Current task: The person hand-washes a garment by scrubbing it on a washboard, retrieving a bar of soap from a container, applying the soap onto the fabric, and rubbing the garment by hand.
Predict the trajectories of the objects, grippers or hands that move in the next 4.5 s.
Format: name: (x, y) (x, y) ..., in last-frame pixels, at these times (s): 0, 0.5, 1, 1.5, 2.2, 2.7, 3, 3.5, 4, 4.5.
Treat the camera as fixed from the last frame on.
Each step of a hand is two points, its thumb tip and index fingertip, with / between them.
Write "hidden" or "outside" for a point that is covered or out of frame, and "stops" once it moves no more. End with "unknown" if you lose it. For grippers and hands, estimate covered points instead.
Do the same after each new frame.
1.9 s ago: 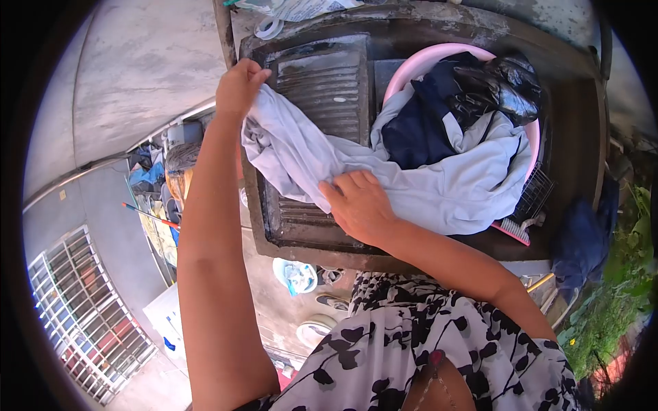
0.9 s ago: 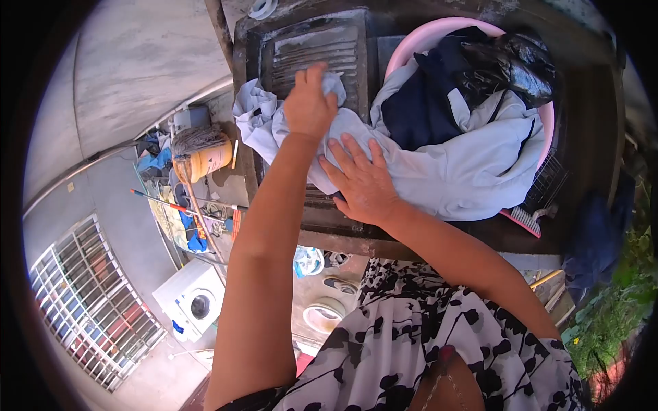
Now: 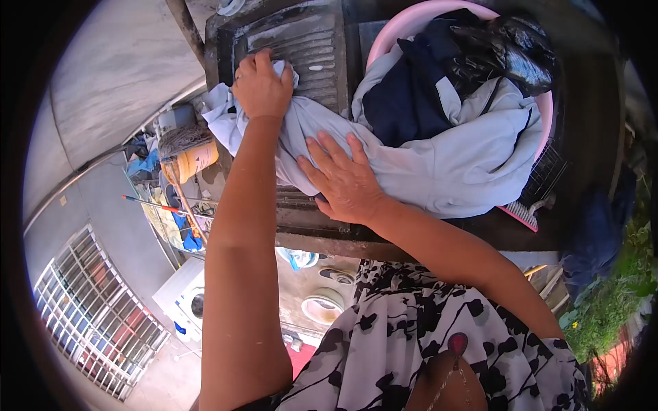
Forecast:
light grey and navy garment: (380, 166) (381, 167) (379, 167) (378, 171) (374, 161) (373, 162) (366, 161) (371, 166) (371, 160) (341, 152)
left hand: (285, 67)/(274, 62) (302, 69)/(292, 72) (319, 95)/(309, 96) (335, 150)/(333, 142) (282, 62)/(279, 56) (274, 56)/(270, 55) (198, 80)/(196, 82) (203, 111)/(194, 91) (262, 121)/(242, 105) (269, 114)/(240, 103)

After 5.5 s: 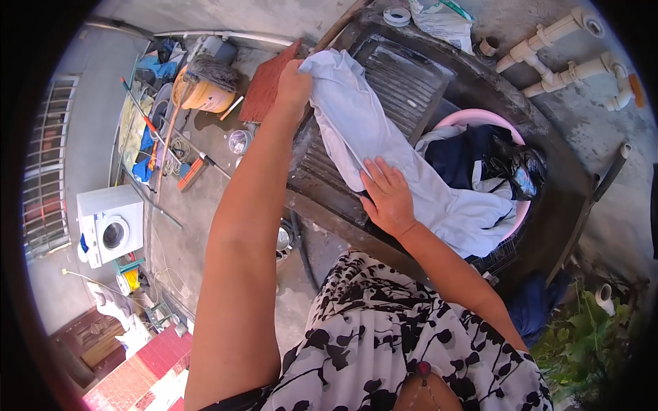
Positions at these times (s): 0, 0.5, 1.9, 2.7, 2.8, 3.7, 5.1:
light grey and navy garment: (413, 180) (421, 180) (421, 165) (450, 184) (431, 177) (423, 161) (420, 182)
left hand: (314, 74)/(317, 65) (350, 118)/(345, 94) (439, 177)/(443, 144) (256, 101)/(262, 81) (263, 120)/(267, 110) (368, 21)/(357, 13) (346, 52)/(332, 35)
right hand: (364, 202)/(362, 174) (375, 175)/(379, 158) (451, 170)/(440, 143) (459, 196)/(451, 173) (444, 182)/(439, 163) (419, 206)/(429, 187) (369, 186)/(380, 149)

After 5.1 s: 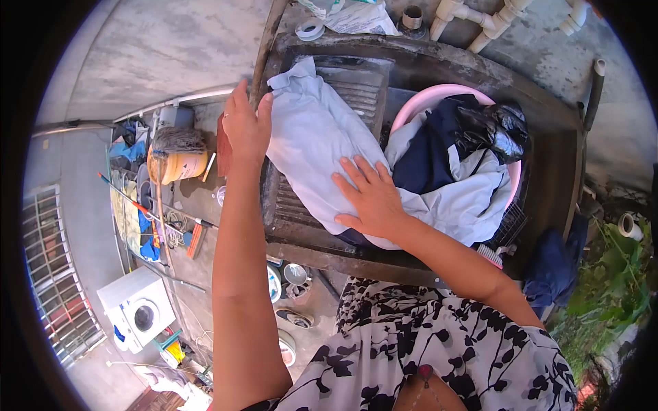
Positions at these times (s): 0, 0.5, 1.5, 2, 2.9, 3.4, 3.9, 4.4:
light grey and navy garment: (389, 195) (388, 195) (373, 187) (366, 197) (383, 193) stops
small white soap sliver: hidden hidden (356, 112) (332, 133) hidden hidden (338, 117) (338, 117)
left hand: (265, 97)/(246, 84) (307, 118)/(298, 98) (318, 103)/(315, 87) (308, 101)/(306, 86) (338, 101)/(337, 94) (344, 118)/(341, 115) (353, 156)/(355, 147) (329, 125)/(328, 121)
right hand: (341, 217)/(337, 178) (342, 217)/(341, 178) (360, 113)/(360, 110) (336, 140)/(336, 136) (346, 198)/(345, 168) (346, 196)/(345, 165) (347, 199)/(345, 170) (346, 194)/(345, 164)

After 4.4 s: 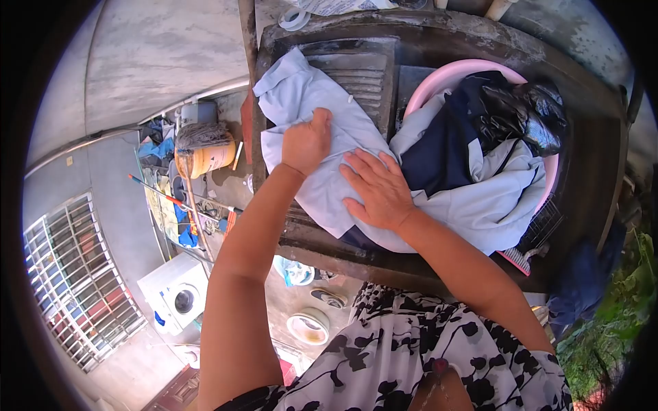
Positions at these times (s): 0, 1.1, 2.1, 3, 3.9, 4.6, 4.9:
left hand: (328, 123)/(325, 119) (361, 91)/(350, 85) (347, 132)/(336, 127) (370, 157)/(366, 153) (372, 167)/(369, 162) (350, 119)/(345, 116) (335, 97)/(333, 92)

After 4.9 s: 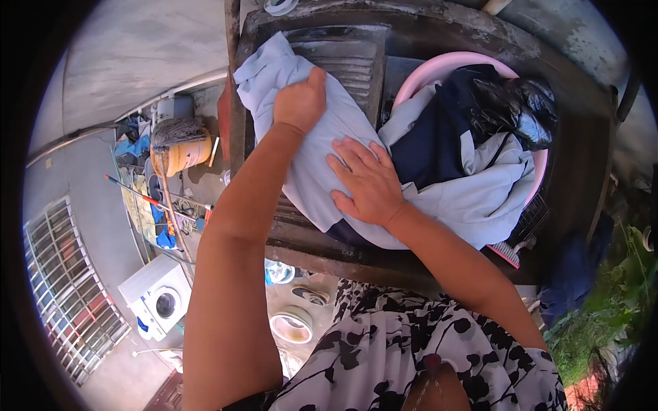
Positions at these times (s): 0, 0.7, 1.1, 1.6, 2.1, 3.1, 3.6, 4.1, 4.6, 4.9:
light grey and navy garment: (391, 190) (388, 195) (387, 193) (390, 197) (385, 197) (393, 200) (402, 202) (399, 197) (393, 198) (405, 203)
left hand: (321, 86)/(318, 80) (347, 149)/(347, 139) (274, 59)/(268, 60) (326, 81)/(319, 77) (294, 77)/(285, 68) (340, 98)/(327, 103) (346, 115)/(331, 121) (366, 161)/(354, 164) (287, 60)/(274, 68) (331, 145)/(318, 116)
right hand: (336, 194)/(333, 161) (338, 195)/(335, 163) (338, 195)/(334, 161) (338, 197)/(335, 163) (340, 195)/(334, 163) (338, 198)/(335, 164) (339, 197)/(337, 162) (339, 196)/(337, 164) (340, 196)/(335, 162) (353, 189)/(348, 165)

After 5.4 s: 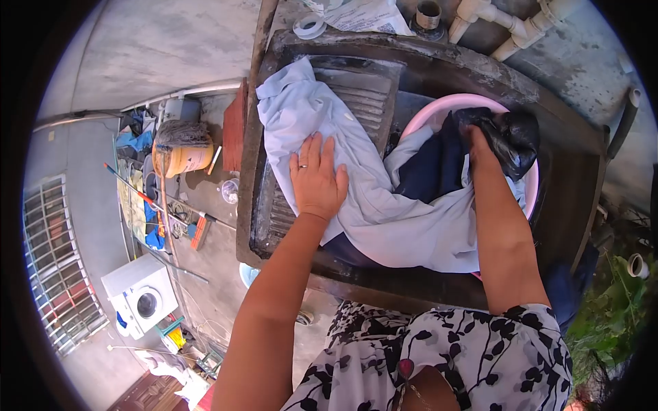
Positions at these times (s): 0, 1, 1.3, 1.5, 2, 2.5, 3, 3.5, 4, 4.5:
light grey and navy garment: (386, 211) (395, 218) (403, 225) (401, 218) (400, 216) (400, 217) (407, 226) (405, 221) (400, 222) (399, 219)
left hand: (342, 168)/(330, 140) (328, 106)/(311, 78) (360, 198)/(362, 185) (347, 85)/(336, 72) (345, 101)/(336, 96) (338, 95)/(328, 91) (354, 205)/(353, 179) (370, 192)/(360, 174) (346, 134)/(329, 118) (366, 119)/(360, 107)
right hand: (464, 124)/(459, 125) (336, 219)/(348, 177) (340, 220)/(351, 182) (335, 216)/(348, 173) (338, 214)/(348, 172) (338, 214)/(348, 173) (336, 219)/(345, 177) (340, 225)/(349, 186) (337, 216)/(345, 174) (338, 214)/(346, 174)

